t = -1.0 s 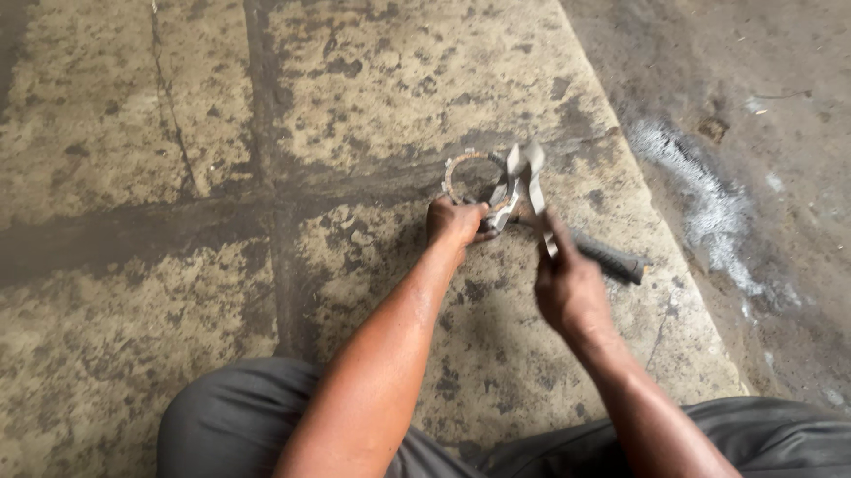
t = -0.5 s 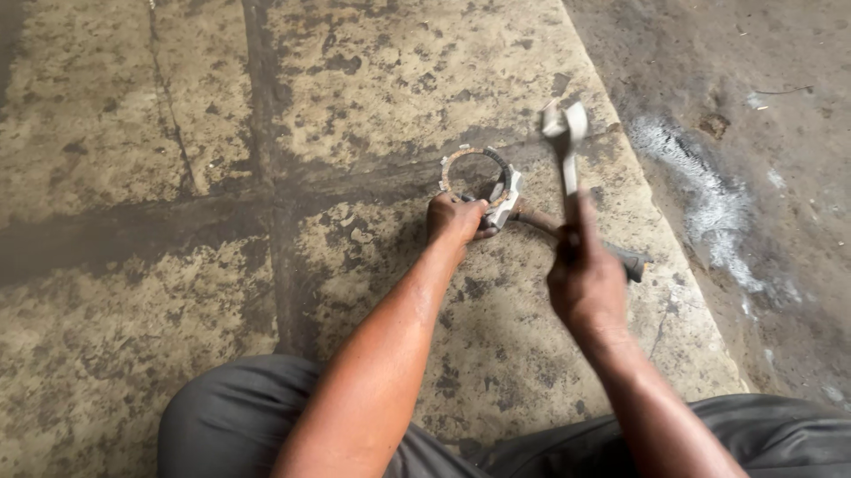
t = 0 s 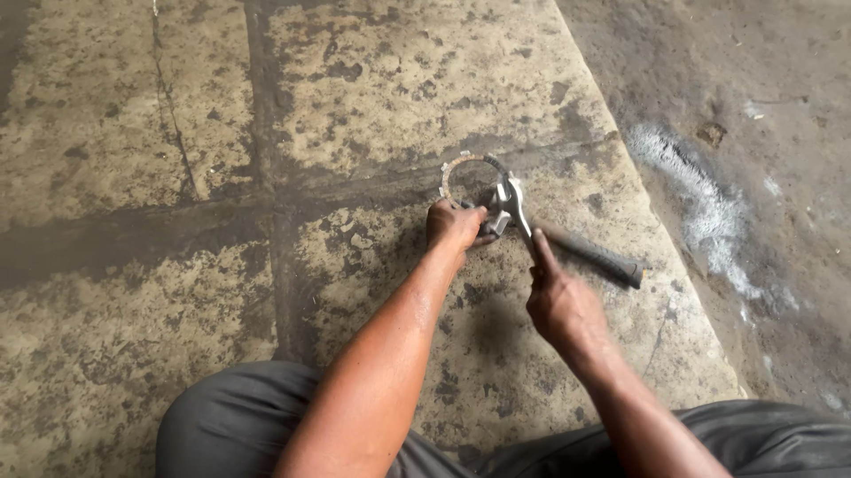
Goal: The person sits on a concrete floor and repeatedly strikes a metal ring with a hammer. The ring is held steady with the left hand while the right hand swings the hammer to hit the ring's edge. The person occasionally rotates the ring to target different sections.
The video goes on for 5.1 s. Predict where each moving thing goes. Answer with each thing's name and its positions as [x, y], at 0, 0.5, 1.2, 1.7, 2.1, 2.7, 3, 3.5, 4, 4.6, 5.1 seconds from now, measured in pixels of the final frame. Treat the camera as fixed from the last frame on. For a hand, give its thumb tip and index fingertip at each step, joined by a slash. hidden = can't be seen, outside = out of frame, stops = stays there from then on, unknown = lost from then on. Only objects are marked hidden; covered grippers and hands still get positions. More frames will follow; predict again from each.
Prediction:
toothed metal ring: [477, 187] [478, 190] [476, 191] [475, 190] [475, 192] [476, 191] [476, 188] [474, 190] [485, 194] [492, 199] [490, 183]
silver open-end wrench: [527, 236] [559, 209] [550, 217] [529, 239] [536, 231] [543, 239] [523, 243] [532, 241] [570, 223] [530, 239] [543, 240]
left hand: [482, 214]/[469, 213] [483, 216]/[469, 216] [482, 216]/[468, 216] [482, 214]/[468, 212] [482, 214]/[471, 216] [483, 213]/[471, 214] [482, 212]/[472, 217] [481, 217]/[471, 221] [469, 218]/[442, 186] [488, 215]/[468, 211] [473, 209]/[467, 212]
right hand: [541, 271]/[546, 226] [551, 255]/[554, 216] [549, 263]/[551, 221] [545, 264]/[544, 228] [541, 263]/[538, 216] [551, 270]/[555, 234] [547, 265]/[546, 239] [545, 272]/[544, 243] [571, 262]/[577, 231] [542, 278]/[545, 254] [551, 288]/[551, 254]

